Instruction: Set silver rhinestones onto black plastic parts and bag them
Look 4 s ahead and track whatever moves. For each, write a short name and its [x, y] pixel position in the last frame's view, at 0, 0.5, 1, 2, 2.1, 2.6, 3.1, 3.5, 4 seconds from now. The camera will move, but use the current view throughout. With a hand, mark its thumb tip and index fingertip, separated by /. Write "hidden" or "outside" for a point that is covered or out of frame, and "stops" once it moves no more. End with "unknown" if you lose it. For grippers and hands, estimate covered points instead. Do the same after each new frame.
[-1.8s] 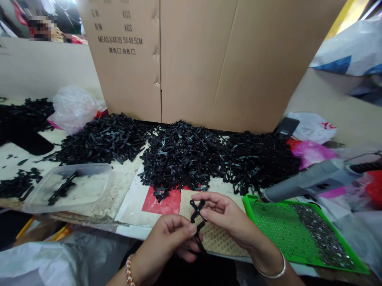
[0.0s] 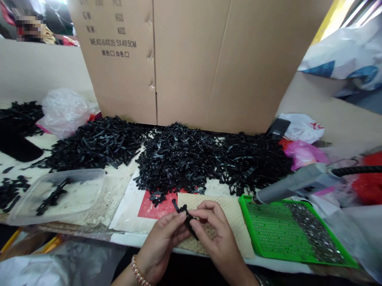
black plastic linkage part: [186, 218] [194, 223] [211, 218] [238, 216] stops
gray electric screwdriver: [291, 184] [291, 184] [291, 184] [285, 179] [283, 179] [279, 179] stops
left hand: [187, 214]/[187, 218] [198, 217]/[196, 218] [212, 213]/[210, 215] [252, 217]/[236, 216] [252, 218]/[237, 217] stops

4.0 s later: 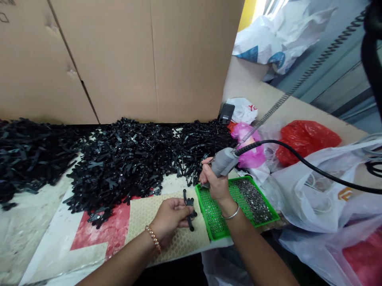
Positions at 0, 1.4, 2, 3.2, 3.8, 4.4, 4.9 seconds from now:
black plastic linkage part: [189, 209] [189, 210] [189, 210] [189, 211] [167, 220] [171, 215] [169, 208]
gray electric screwdriver: [220, 165] [224, 169] [224, 170] [226, 164] [241, 158] stops
green plastic tray of silver studs: [236, 207] [236, 207] [236, 207] [236, 207] [227, 209] [228, 206] [230, 206]
left hand: [200, 209]/[192, 209] [198, 209]/[191, 209] [197, 209]/[191, 210] [199, 212]/[192, 212] [173, 224]/[172, 221] [179, 217]/[177, 212] [178, 210]/[175, 205]
right hand: [204, 165]/[205, 162] [203, 170]/[201, 167] [202, 172]/[201, 169] [204, 184]/[217, 162] [197, 233]/[193, 219] [200, 228]/[196, 215] [203, 224]/[211, 200]

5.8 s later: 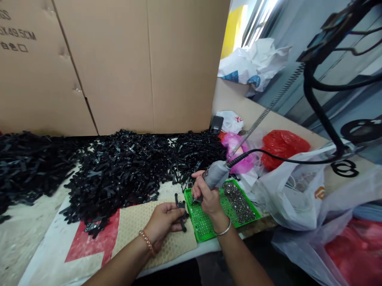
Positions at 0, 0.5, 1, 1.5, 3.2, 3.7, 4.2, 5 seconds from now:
gray electric screwdriver: [213, 177] [212, 180] [209, 180] [227, 181] [209, 172] stops
left hand: [190, 210]/[184, 212] [190, 208]/[185, 212] [188, 206]/[183, 212] [186, 206]/[183, 212] [183, 219]/[185, 215] [182, 217]/[184, 216] [183, 216]/[183, 215] [183, 214]/[178, 218]
right hand: [198, 177]/[195, 177] [195, 179]/[193, 180] [191, 182]/[192, 185] [210, 177]/[203, 179] unknown

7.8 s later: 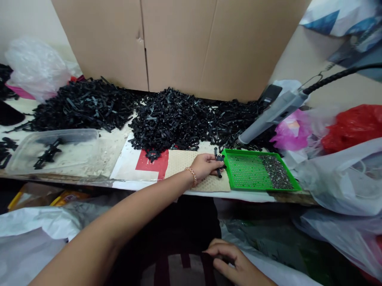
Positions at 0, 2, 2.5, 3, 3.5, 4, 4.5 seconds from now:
gray electric screwdriver: [272, 116] hidden hidden [303, 124] [293, 122] [282, 123] [281, 120]

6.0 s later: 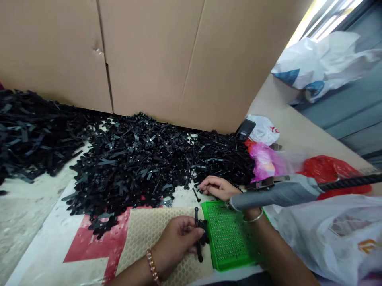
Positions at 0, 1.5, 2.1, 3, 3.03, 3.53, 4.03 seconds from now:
right hand: [203, 188]/[198, 188] [214, 223]/[206, 211] [215, 225]/[209, 217] [214, 222]/[206, 215] [215, 223]/[207, 216] [218, 228]/[207, 215] [223, 230]/[213, 219]

